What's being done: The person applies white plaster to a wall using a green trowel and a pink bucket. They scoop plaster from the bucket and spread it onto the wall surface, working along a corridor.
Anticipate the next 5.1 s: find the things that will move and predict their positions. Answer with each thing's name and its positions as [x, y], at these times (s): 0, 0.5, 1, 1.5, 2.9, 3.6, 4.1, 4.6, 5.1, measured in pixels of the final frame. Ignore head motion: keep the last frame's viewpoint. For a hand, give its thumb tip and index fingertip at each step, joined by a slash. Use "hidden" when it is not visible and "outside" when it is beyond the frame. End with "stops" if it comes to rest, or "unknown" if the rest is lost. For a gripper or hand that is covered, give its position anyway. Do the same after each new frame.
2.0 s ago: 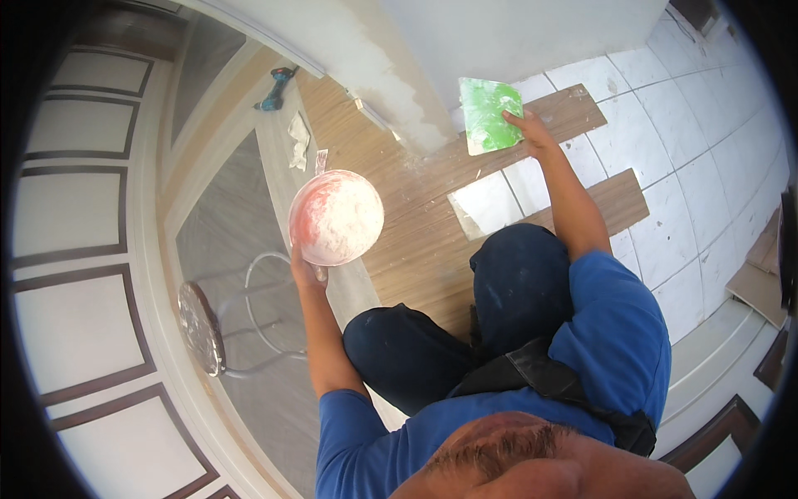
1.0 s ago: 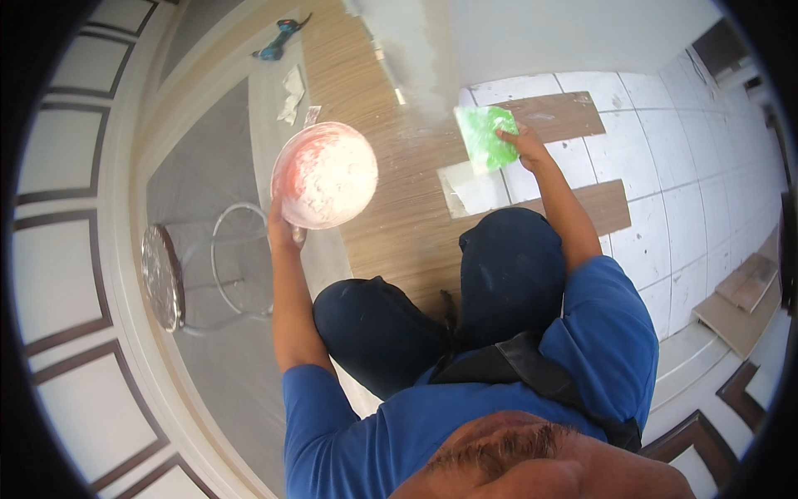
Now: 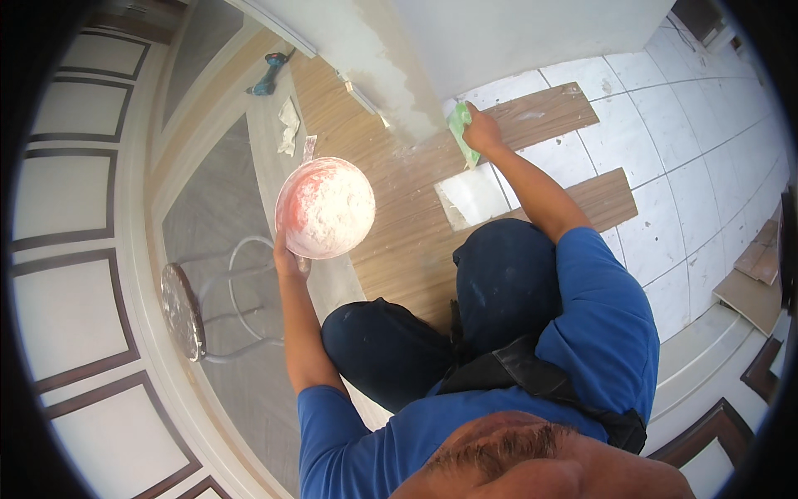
pink plaster bucket: [325, 208] [326, 207] [324, 209] [327, 205] [321, 182] [148, 272] [98, 356] [101, 351] hidden
green plastic trowel: [463, 132] [472, 131] [464, 133] [448, 92] hidden hidden hidden hidden hidden
left hand: [280, 224]/[294, 212] [281, 223]/[294, 210] [279, 224]/[293, 210] [281, 220]/[296, 206] [272, 205]/[288, 187] [120, 309]/[140, 272] [99, 408]/[106, 370] [113, 414]/[119, 370] unknown
right hand: [467, 126]/[467, 103] [477, 120]/[484, 104] [473, 129]/[472, 136] [459, 86]/[450, 90] unknown

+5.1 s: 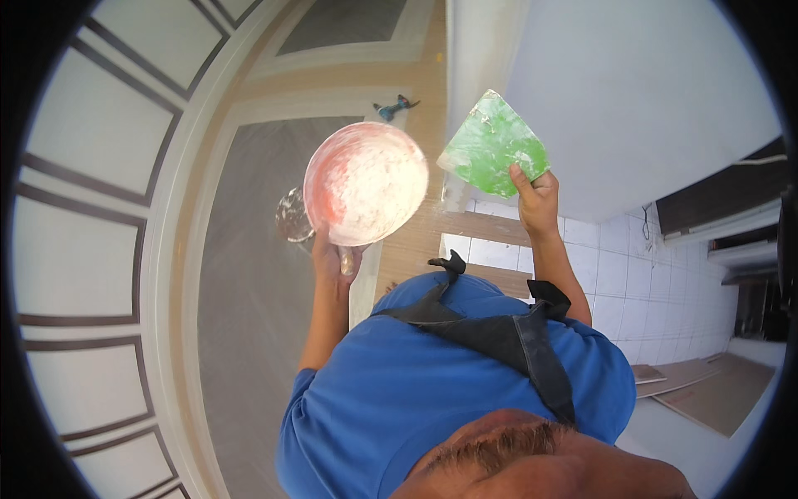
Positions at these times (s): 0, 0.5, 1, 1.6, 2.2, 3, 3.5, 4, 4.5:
pink plaster bucket: [367, 183] [383, 183] [388, 183] [385, 188] [379, 191] [387, 189] [397, 189] [402, 184] [405, 181]
green plastic trowel: [494, 147] [493, 150] [495, 155] [511, 144] [734, 263] [654, 320] [538, 216] [481, 198] [547, 197]
left hand: [321, 218]/[340, 200] [329, 214]/[350, 199] [323, 207]/[342, 193] [318, 191]/[341, 183] [321, 173]/[348, 171] [323, 167]/[355, 164] [333, 171]/[370, 171] [336, 176]/[373, 176] [341, 175]/[377, 175]
right hand: [513, 166]/[509, 156] [505, 165]/[500, 161] [506, 166]/[502, 161] [522, 161]/[523, 158] [706, 261]/[709, 264] [645, 333]/[655, 334] [538, 242]/[561, 229] [489, 218]/[487, 203] [548, 217]/[551, 210]

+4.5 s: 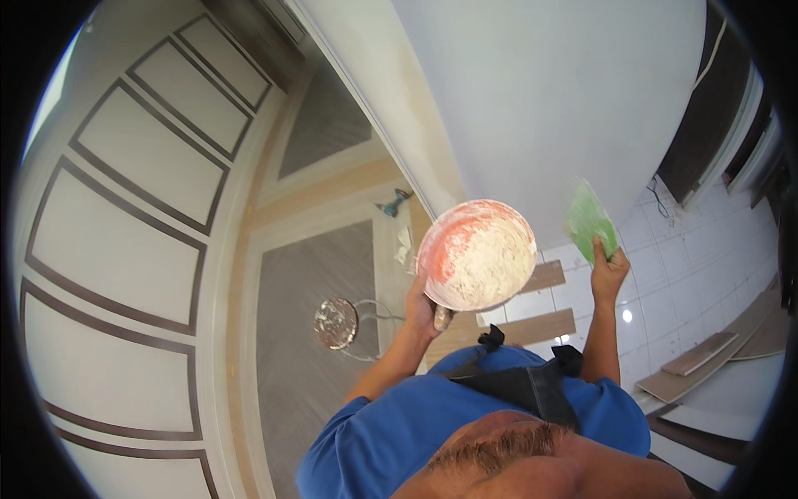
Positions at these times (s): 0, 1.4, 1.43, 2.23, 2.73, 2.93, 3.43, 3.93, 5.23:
pink plaster bucket: [476, 254] [461, 245] [459, 245] [452, 243] [461, 245] [468, 242] [481, 236] [484, 237] [437, 303]
green plastic trowel: [591, 225] [600, 201] [600, 200] [589, 199] [585, 197] [583, 195] [580, 192] [562, 205] [488, 222]
left hand: [420, 265]/[448, 257] [412, 270]/[436, 255] [411, 271]/[433, 256] [412, 275]/[437, 252] [437, 281]/[437, 264] [449, 274]/[441, 262] [454, 277]/[458, 246] [456, 278]/[462, 244] [439, 330]/[424, 317]
right hand: [598, 240]/[598, 234] [609, 229]/[613, 202] [609, 227]/[613, 202] [612, 217]/[594, 219] [608, 210]/[586, 210] [606, 205]/[586, 209] [596, 208]/[592, 221] [581, 221]/[570, 225] [493, 213]/[486, 218]

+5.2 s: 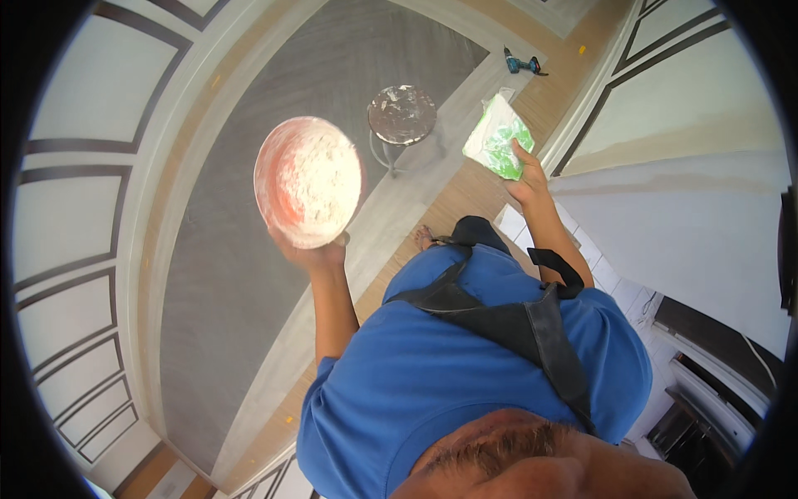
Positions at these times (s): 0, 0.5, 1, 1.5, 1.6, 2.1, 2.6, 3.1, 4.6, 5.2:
pink plaster bucket: [309, 182] [274, 213] [250, 201] [242, 158] [248, 153] [294, 164] [338, 176] [420, 204] hidden hidden
green plastic trowel: [499, 138] [445, 144] [440, 142] [448, 160] [457, 167] [516, 243] [541, 288] [539, 359] [758, 336] [660, 394]
round metal-legged stool: [401, 115] [407, 120] [407, 127] [415, 137] [421, 144] [479, 219] [508, 263] [514, 269] stops
left hand: [273, 220]/[285, 187] [242, 249]/[257, 221] [215, 234]/[234, 207] [209, 180]/[237, 158] [214, 171]/[240, 150] [249, 181]/[280, 154] [282, 177]/[329, 166] [356, 248]/[393, 188] unknown
right hand: [513, 139]/[504, 132] [450, 145]/[445, 146] [445, 147]/[442, 147] [451, 165]/[446, 164] [459, 171]/[455, 170] [519, 249]/[515, 244] [544, 295]/[539, 291] [539, 366]/[539, 361] [761, 349]/[762, 340] [665, 404]/[663, 390]

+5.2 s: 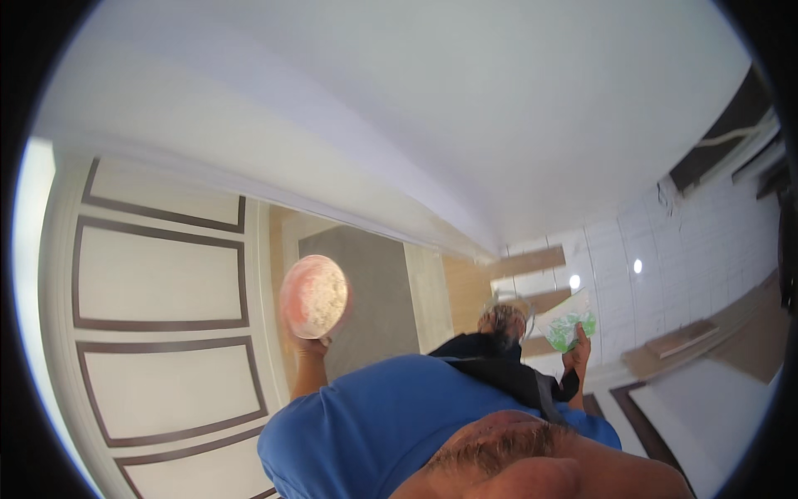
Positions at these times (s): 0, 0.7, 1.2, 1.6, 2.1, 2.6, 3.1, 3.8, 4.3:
pink plaster bucket: [315, 297] [312, 290] [308, 295] [303, 293] [301, 291] stops
green plastic trowel: [569, 323] [500, 216] [445, 225] [408, 225] [395, 240] [352, 272] [332, 296] [342, 301] [336, 292]
left hand: [283, 312]/[300, 295] [275, 323]/[289, 286] [269, 330]/[279, 292] [269, 327]/[277, 292] [265, 327]/[271, 294] [276, 322]/[287, 297] [284, 314]/[298, 301] [284, 305]/[298, 295] [289, 309]/[298, 299]
right hand: [580, 325]/[578, 317] [522, 215]/[519, 191] [458, 221]/[451, 210] [419, 223]/[412, 215] [405, 245]/[403, 235] [362, 274]/[340, 269] [349, 283]/[336, 288] [348, 289]/[344, 293] [334, 292]/[332, 288]

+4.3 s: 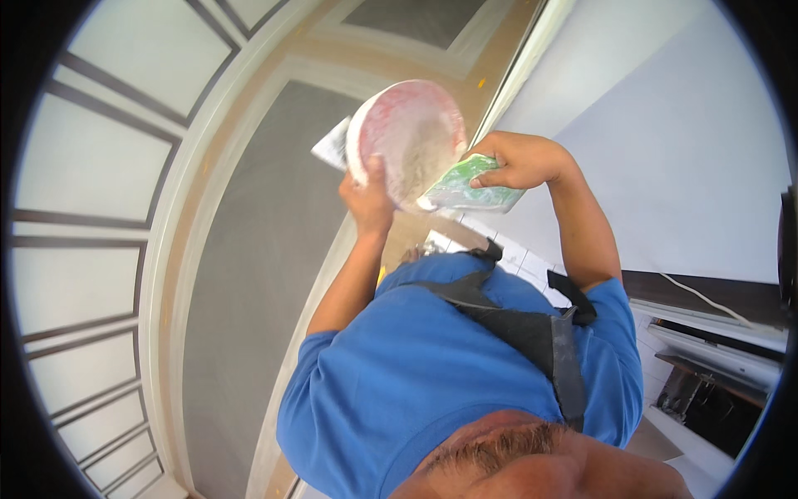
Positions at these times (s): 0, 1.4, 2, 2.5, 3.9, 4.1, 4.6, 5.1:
pink plaster bucket: [408, 145] [361, 165] [361, 158] stops
left hand: [376, 156]/[374, 149] [315, 184]/[321, 169] [310, 180]/[320, 164] [308, 180]/[319, 166] [305, 183]/[318, 171] [302, 181]/[316, 168] [304, 174]/[321, 159] [304, 174]/[319, 158]

